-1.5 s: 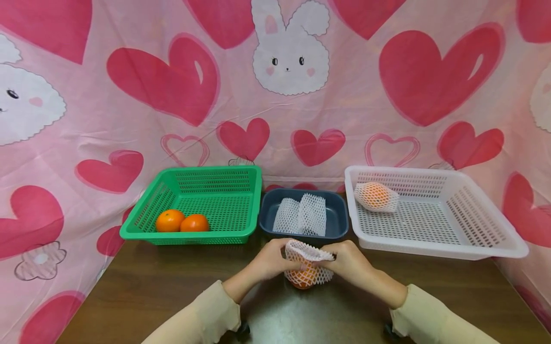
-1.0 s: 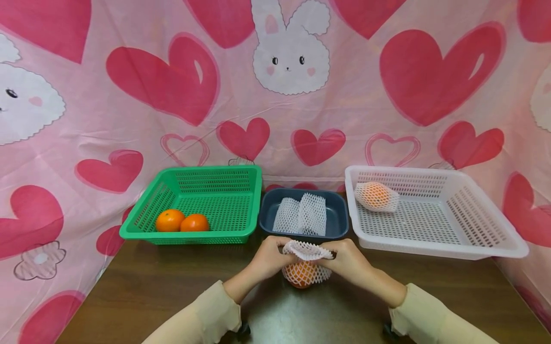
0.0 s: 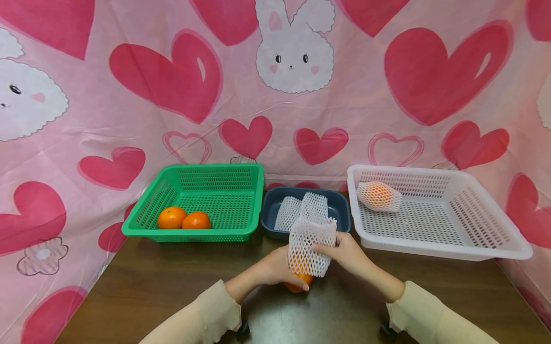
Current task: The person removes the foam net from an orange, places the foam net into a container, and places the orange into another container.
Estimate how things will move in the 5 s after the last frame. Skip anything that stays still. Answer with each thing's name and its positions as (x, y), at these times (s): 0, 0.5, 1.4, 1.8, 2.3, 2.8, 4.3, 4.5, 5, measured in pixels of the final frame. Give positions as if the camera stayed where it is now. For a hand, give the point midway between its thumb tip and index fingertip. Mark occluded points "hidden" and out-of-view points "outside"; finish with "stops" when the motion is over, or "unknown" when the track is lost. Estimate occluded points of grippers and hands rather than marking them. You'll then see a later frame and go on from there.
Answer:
orange: (299, 278) (296, 272) (296, 273) (296, 273) (296, 274) (296, 276) (248, 216) (239, 210) (233, 208)
white foam net: (311, 247) (305, 223) (287, 207) (286, 207) (284, 212) (284, 211) (290, 206) stops
right hand: (314, 245) (310, 218) (292, 202) (299, 196) (291, 223) (292, 216) (266, 213) (262, 213) (257, 216)

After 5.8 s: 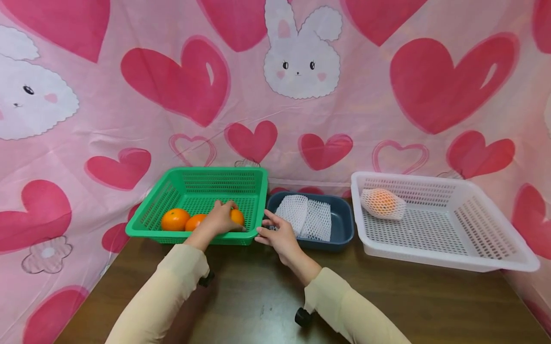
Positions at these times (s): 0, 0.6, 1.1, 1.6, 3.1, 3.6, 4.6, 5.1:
left hand: (240, 220) (239, 224) (240, 221) (240, 218) (238, 217) (244, 206) (287, 205) (313, 215)
right hand: (259, 221) (260, 221) (259, 221) (259, 221) (264, 217) (277, 215) (342, 198) (374, 191)

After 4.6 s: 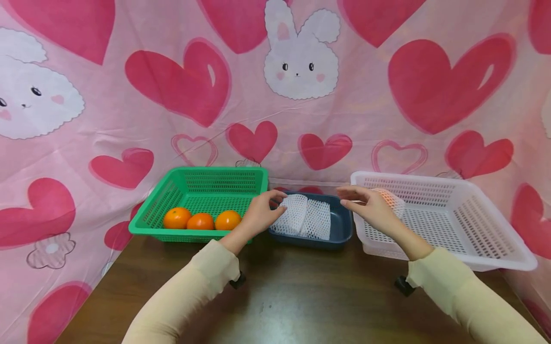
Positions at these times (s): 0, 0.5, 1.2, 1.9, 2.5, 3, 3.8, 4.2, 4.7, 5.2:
orange: (384, 199) (384, 199) (380, 202) (380, 205) (378, 208) (378, 209) (382, 210) stops
white foam net: (389, 202) (389, 202) (377, 203) (377, 205) (375, 207) (375, 209) (380, 209) stops
left hand: (287, 204) (312, 214) (341, 217) (360, 220) (360, 221) (360, 222) (359, 225) (355, 224) (349, 222) (345, 229)
right hand: (341, 197) (372, 190) (383, 197) (384, 205) (382, 207) stops

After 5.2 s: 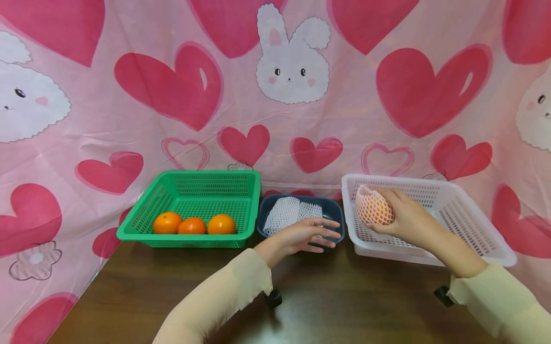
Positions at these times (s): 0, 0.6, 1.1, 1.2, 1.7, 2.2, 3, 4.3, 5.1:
orange: (376, 209) (365, 217) (344, 233) (339, 237) (315, 256) (303, 266) (305, 275) (296, 283) (290, 282)
white foam net: (374, 208) (362, 216) (343, 234) (339, 238) (314, 258) (302, 267) (305, 273) (297, 272) (294, 269)
left hand: (337, 231) (316, 238) (302, 247) (299, 249) (298, 255) (298, 263) (302, 267) (296, 268) (293, 268)
right hand: (372, 210) (361, 218) (338, 233) (335, 238) (311, 258) (300, 270) (303, 269) (300, 267) (302, 272)

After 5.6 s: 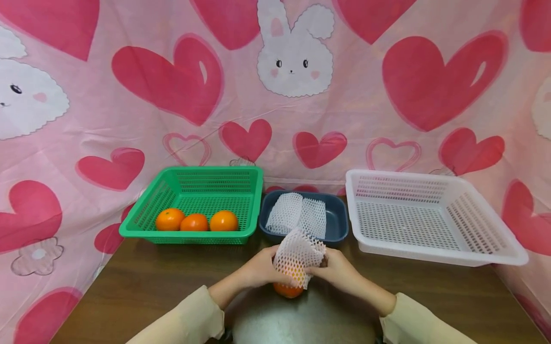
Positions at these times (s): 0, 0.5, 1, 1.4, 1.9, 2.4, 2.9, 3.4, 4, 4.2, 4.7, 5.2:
orange: (289, 282) (292, 281) (290, 280) (289, 279) (290, 279) (291, 279) (291, 257) (261, 224) (235, 198) (225, 194) (208, 196) (202, 200)
white foam net: (298, 257) (297, 246) (312, 209) (315, 213) (312, 214) (313, 215) (314, 216) (320, 215) stops
left hand: (297, 270) (296, 275) (295, 277) (294, 276) (295, 277) (296, 277) (296, 252) (264, 218) (233, 189) (223, 185) (207, 189) (201, 194)
right hand: (305, 265) (306, 243) (327, 206) (334, 205) (315, 214) (310, 219) (310, 206) (288, 208) (264, 213) (259, 215) stops

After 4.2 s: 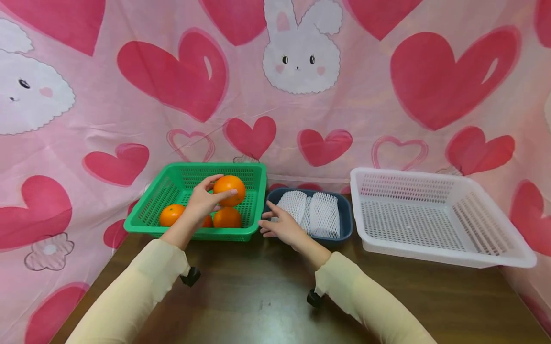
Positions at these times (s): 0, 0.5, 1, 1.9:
orange: (229, 191) (211, 193) (206, 197) (203, 201)
left hand: (227, 183) (211, 186) (204, 191) (199, 194)

